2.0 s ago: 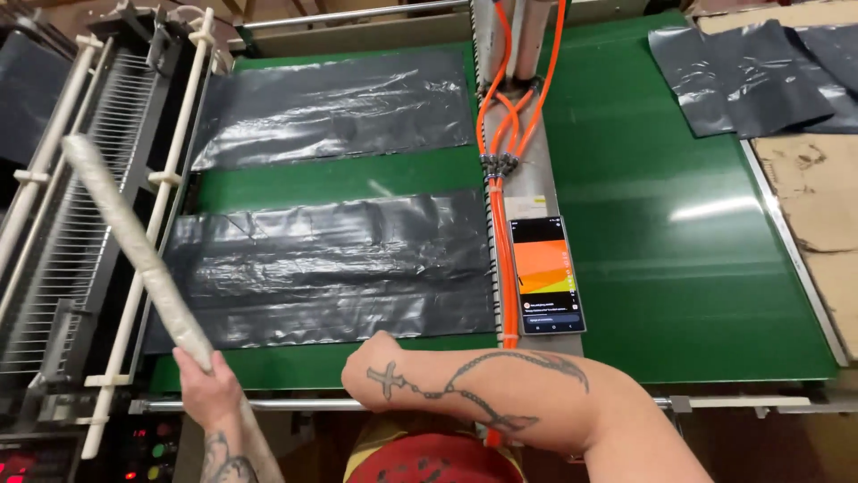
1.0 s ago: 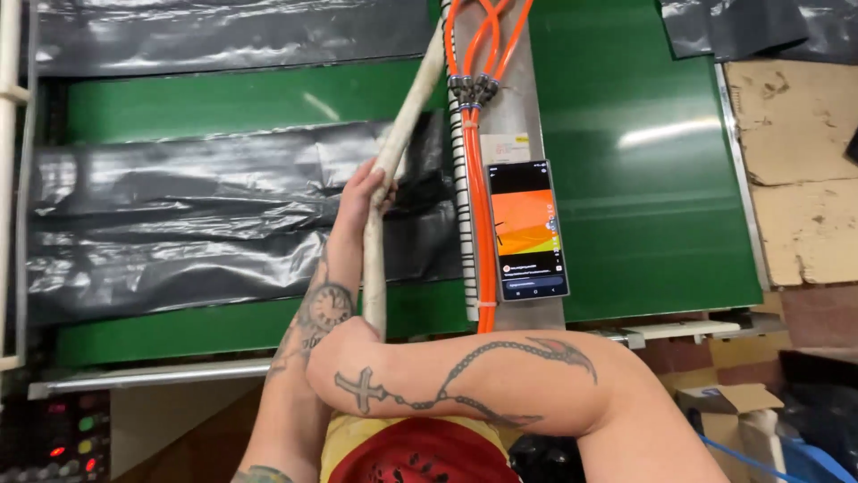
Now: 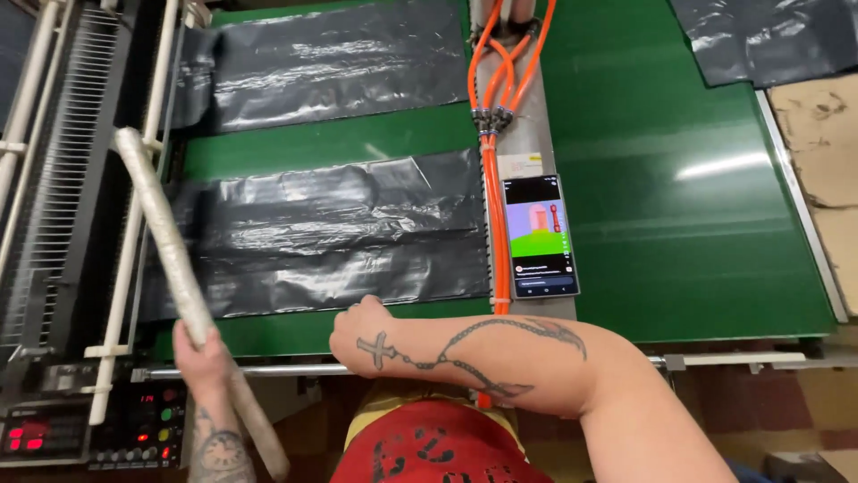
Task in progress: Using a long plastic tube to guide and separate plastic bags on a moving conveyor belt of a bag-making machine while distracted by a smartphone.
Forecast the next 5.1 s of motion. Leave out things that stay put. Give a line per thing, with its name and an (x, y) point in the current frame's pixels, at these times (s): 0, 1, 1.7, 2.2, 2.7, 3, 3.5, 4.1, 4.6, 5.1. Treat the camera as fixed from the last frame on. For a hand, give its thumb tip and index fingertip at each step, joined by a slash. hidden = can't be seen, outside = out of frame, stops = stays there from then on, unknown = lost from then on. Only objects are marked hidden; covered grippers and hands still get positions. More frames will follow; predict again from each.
long white plastic tube: (196, 322) (292, 269) (182, 271) (413, 188) (266, 285) (207, 322) (190, 226) (414, 171) (200, 304) (163, 250)
left hand: (212, 330)/(182, 318) (301, 287)/(281, 257) (203, 285)/(165, 272) (406, 184)/(405, 176) (277, 311)/(252, 286) (229, 336)/(194, 326) (207, 237)/(178, 227) (415, 171)/(411, 158) (221, 314)/(183, 313) (183, 254)/(144, 251)
right hand: (359, 352)/(363, 356) (363, 358)/(375, 361) (369, 344)/(374, 356) (373, 351)/(381, 359) (362, 356)/(378, 360) (372, 357)/(385, 358) (370, 363)/(374, 367) (367, 361)/(373, 364) (374, 348)/(378, 354) (343, 335)/(332, 329)

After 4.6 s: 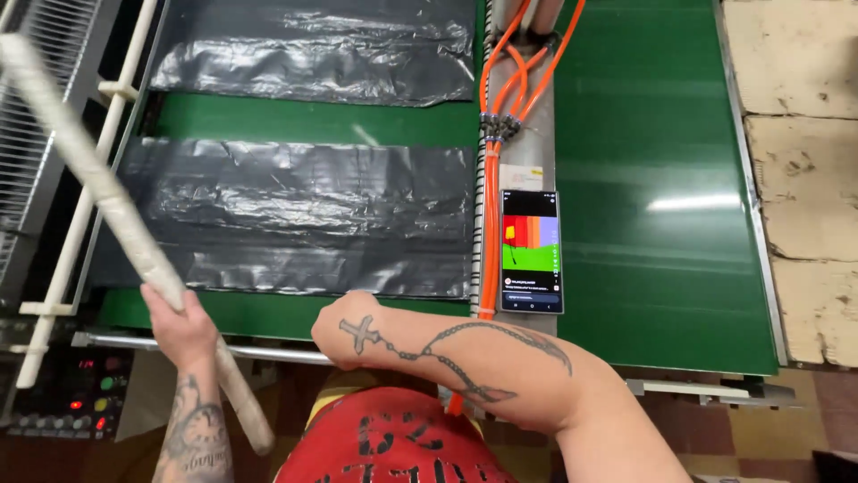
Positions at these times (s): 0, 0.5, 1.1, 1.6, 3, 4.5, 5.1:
long white plastic tube: (164, 279) (128, 216) (373, 159) (166, 298) (257, 224) (398, 176) (188, 286)
left hand: (185, 293)/(143, 287) (151, 223)/(106, 214) (374, 161)/(367, 151) (194, 312)/(152, 303) (270, 241)/(246, 211) (409, 180)/(406, 171) (204, 305)/(170, 288)
right hand: (348, 349)/(351, 356) (318, 334)/(306, 326) (329, 347)/(337, 350) (338, 351)/(352, 358) (346, 348)/(359, 348) (353, 365)/(361, 360) (353, 349)/(358, 357)

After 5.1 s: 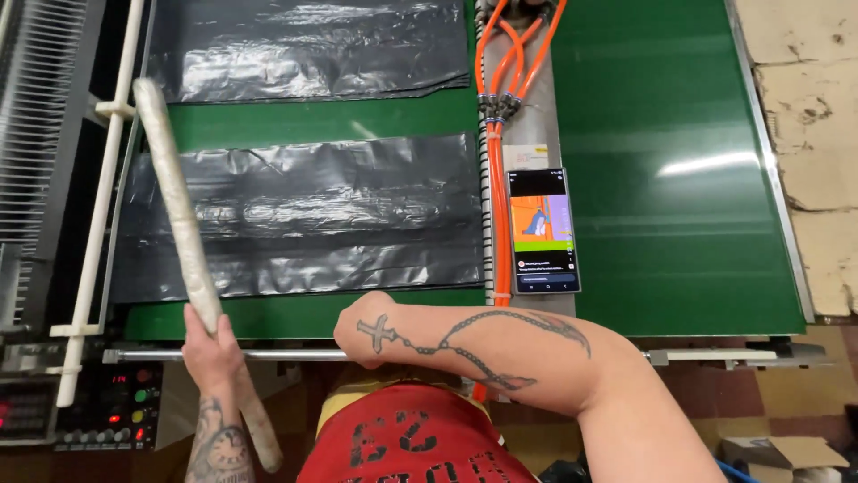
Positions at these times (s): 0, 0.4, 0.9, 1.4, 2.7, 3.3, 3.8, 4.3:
long white plastic tube: (204, 301) (131, 301) (146, 277) (135, 271) (176, 242) (389, 160) (185, 304) (191, 301)
left hand: (221, 318)/(187, 304) (153, 309)/(112, 304) (163, 281)/(122, 269) (154, 281)/(113, 266) (198, 244)/(161, 235) (394, 161)/(391, 155) (197, 321)/(172, 302) (201, 317)/(177, 301)
right hand: (370, 348)/(376, 355) (369, 348)/(373, 357) (371, 313)/(372, 331) (341, 323)/(354, 311) (364, 329)/(375, 328) (356, 328)/(365, 324) (354, 337)/(361, 320) (354, 345)/(359, 320)

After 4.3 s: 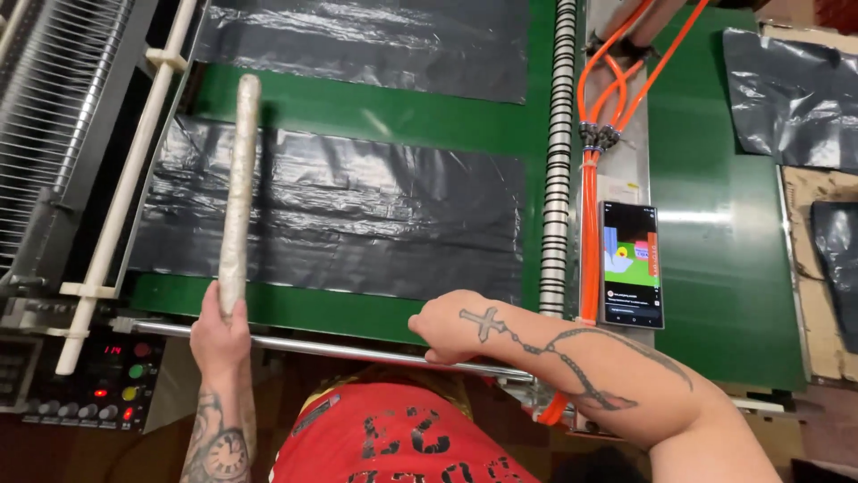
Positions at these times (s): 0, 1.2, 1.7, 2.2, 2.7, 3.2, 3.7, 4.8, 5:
long white plastic tube: (232, 284) (425, 188) (225, 274) (191, 211) (475, 161) (335, 228) (177, 221) (293, 200) (190, 233)
left hand: (242, 303)/(216, 282) (428, 187)/(429, 180) (234, 295)/(208, 274) (209, 223)/(171, 203) (482, 176)/(471, 149) (342, 254)/(324, 219) (206, 239)/(159, 220) (301, 223)/(278, 196) (209, 254)/(172, 230)
right hand: (431, 359)/(432, 334) (425, 352)/(436, 347) (427, 358)/(433, 340) (434, 349)/(435, 334) (434, 332)/(445, 337) (440, 347)/(450, 342) (442, 346)/(440, 330) (392, 349)/(427, 346) (476, 316)/(488, 357)

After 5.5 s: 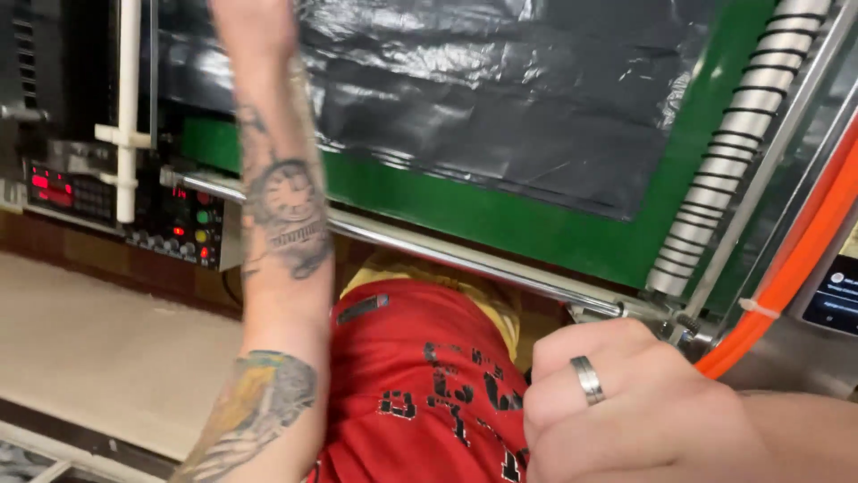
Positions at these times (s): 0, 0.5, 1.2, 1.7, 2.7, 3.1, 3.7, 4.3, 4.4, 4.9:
long white plastic tube: hidden hidden (169, 114) outside (261, 47) (145, 100) outside (296, 33) (219, 61) (135, 87)
right hand: (530, 453)/outside (662, 348)/(666, 405) (401, 328)/(427, 308) (378, 288)/(397, 247) (434, 267)/(431, 275) (415, 277)/(435, 285) (466, 300)/(456, 280) (475, 284)/(476, 288) (479, 277)/(479, 284) (478, 276)/(474, 279)

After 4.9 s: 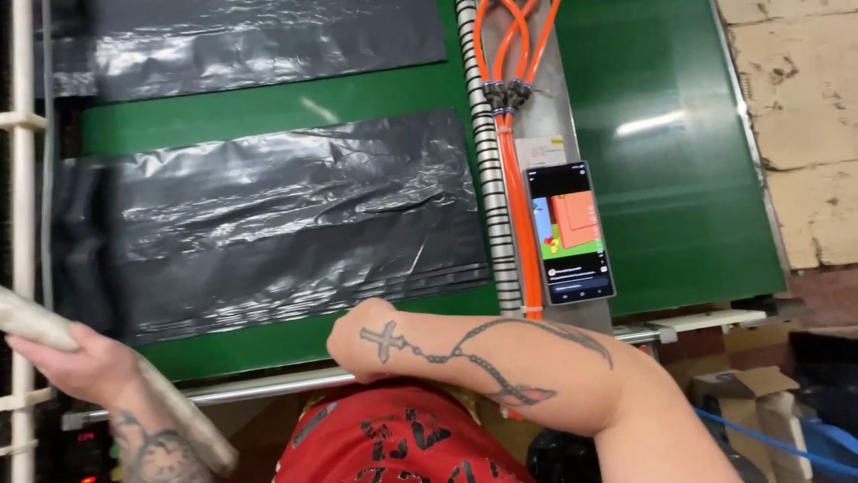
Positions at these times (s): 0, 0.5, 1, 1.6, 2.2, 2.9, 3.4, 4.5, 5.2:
long white plastic tube: (54, 333) (357, 100) (262, 209) (100, 322) (384, 120) (134, 311) (87, 309) (173, 265) (118, 359)
left hand: (74, 326)/(13, 336) (375, 133)/(349, 116) (265, 208)/(261, 183) (133, 331)/(81, 329) (389, 136)/(385, 116) (167, 330)/(124, 313) (118, 311)/(52, 308) (199, 290)/(167, 263) (146, 367)/(96, 364)
right hand: (365, 356)/(367, 361) (365, 365)/(367, 377) (364, 371)/(371, 368) (346, 377)/(351, 341) (380, 364)/(381, 362) (369, 345)/(376, 354) (373, 355)/(374, 360) (364, 365)/(375, 368) (350, 370)/(368, 361)

